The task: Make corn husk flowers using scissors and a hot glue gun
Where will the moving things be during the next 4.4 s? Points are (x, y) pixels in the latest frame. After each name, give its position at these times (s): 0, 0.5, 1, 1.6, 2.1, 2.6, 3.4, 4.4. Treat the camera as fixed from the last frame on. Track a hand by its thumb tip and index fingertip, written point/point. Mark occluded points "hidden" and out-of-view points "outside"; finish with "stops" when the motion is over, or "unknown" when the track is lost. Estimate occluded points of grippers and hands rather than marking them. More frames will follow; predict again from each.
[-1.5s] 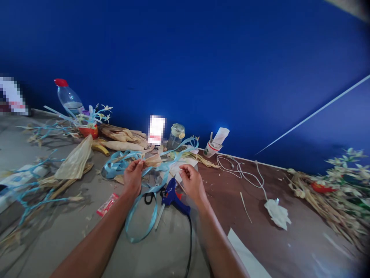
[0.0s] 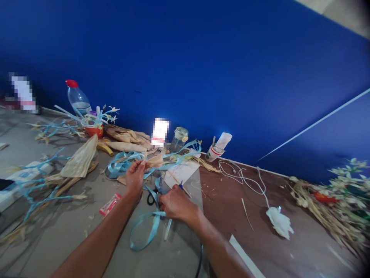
black-handled scissors: (153, 195) (155, 195) (167, 184) (167, 178) (175, 166) (178, 172) (150, 183) (165, 173)
blue hot glue gun: (176, 198) (182, 198) (188, 197) stops
looped light blue ribbon: (146, 225) (148, 221) (154, 212) (154, 211) (163, 192) (165, 190) (165, 190) (163, 193)
right hand: (163, 207)/(165, 208) (165, 191)/(167, 184) (182, 174)/(181, 166) (175, 181)/(176, 181) (179, 169)/(178, 172) (179, 170)/(174, 164) (159, 182)/(156, 177) (160, 182)/(162, 168)

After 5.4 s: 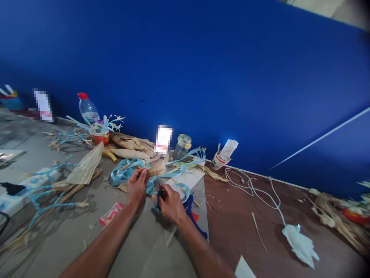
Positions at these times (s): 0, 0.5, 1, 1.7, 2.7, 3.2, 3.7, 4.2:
looped light blue ribbon: (168, 199) (167, 200) (167, 200) (166, 200) (165, 201) (166, 201) (165, 202) (161, 208)

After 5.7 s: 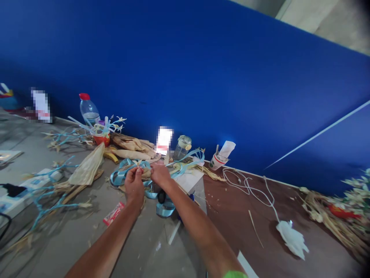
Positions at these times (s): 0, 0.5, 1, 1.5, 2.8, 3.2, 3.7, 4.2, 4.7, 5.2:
black-handled scissors: (162, 193) (162, 193) (162, 193) (162, 193) (166, 190) (161, 184) (160, 185) (165, 187) (161, 193) (161, 192)
small corn husk flower: (139, 167) (140, 166) (157, 172) (160, 172) (159, 171) (157, 169) (157, 169) (154, 169) stops
small corn husk strip: (155, 164) (160, 165) (163, 168) (164, 172) (162, 171) (159, 169) (159, 168) (156, 169) stops
left hand: (141, 168)/(140, 169) (142, 168)/(142, 168) (158, 173)/(156, 173) (160, 175)/(160, 175) (160, 174)/(159, 174) (156, 174)/(154, 172) (157, 174)/(155, 172) (153, 170)/(153, 171) stops
right hand: (152, 170)/(150, 170) (162, 164)/(160, 166) (166, 172)/(167, 173) (168, 178)/(167, 179) (176, 190)/(172, 186) (170, 188)/(167, 180) (160, 193)/(161, 179) (159, 192)/(160, 188) (155, 196)/(156, 193) (155, 196)/(155, 192)

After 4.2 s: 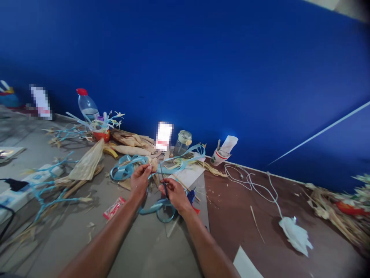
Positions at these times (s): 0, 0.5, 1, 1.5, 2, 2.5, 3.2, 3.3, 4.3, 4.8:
black-handled scissors: (164, 183) (160, 188) (160, 187) (160, 187) (160, 186) (163, 185) (167, 182) (168, 181) (163, 192) (163, 192)
right hand: (158, 187)/(159, 183) (154, 192)/(156, 188) (154, 191)/(155, 188) (155, 190)/(155, 187) (154, 190)/(155, 187) (156, 188)/(157, 187) (165, 188)/(166, 182) (166, 189)/(168, 182) (160, 166)/(158, 166) (170, 163)/(169, 164)

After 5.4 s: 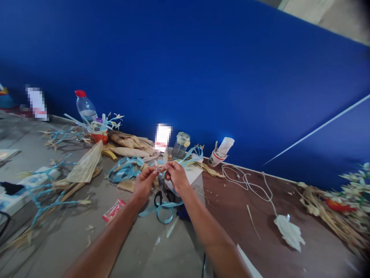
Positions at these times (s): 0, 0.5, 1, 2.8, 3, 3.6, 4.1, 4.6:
small corn husk flower: (158, 169) (159, 169) (162, 171) (162, 170) (161, 171) (164, 172) stops
left hand: (158, 171)/(158, 170) (160, 172)/(160, 173) (163, 174)/(163, 174) (161, 173)/(160, 173) (162, 174)/(161, 175) (165, 177)/(164, 178) stops
right hand: (165, 164)/(166, 166) (164, 170)/(164, 172) (166, 171)/(166, 169) (163, 174)/(163, 175) (163, 175)/(163, 177) (166, 173)/(168, 175) (164, 176)/(165, 177) (169, 178)/(168, 181)

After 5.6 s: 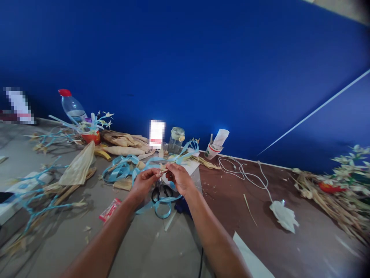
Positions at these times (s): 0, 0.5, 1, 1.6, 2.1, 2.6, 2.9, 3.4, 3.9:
black-handled scissors: (160, 188) (160, 188) (160, 188) (158, 189) (159, 183) (175, 168) (173, 177) (178, 178) (178, 180)
small corn husk flower: (162, 169) (162, 169) (160, 167) (154, 165) (154, 165) (156, 165) (157, 166) (158, 168) (159, 169)
left hand: (162, 175)/(160, 176) (161, 174)/(160, 176) (159, 172)/(158, 171) (154, 168)/(154, 169) (154, 168)/(153, 168) (154, 168)/(153, 167) (156, 171)/(155, 170) (159, 173)/(157, 173) (159, 173)/(158, 174)
right hand: (166, 164)/(165, 169) (167, 166)/(167, 167) (165, 165)/(164, 170) (156, 191)/(163, 185) (163, 191)/(164, 187) (171, 173)/(170, 163) (172, 181)/(168, 178) (176, 185)/(173, 185) (176, 189)/(173, 187)

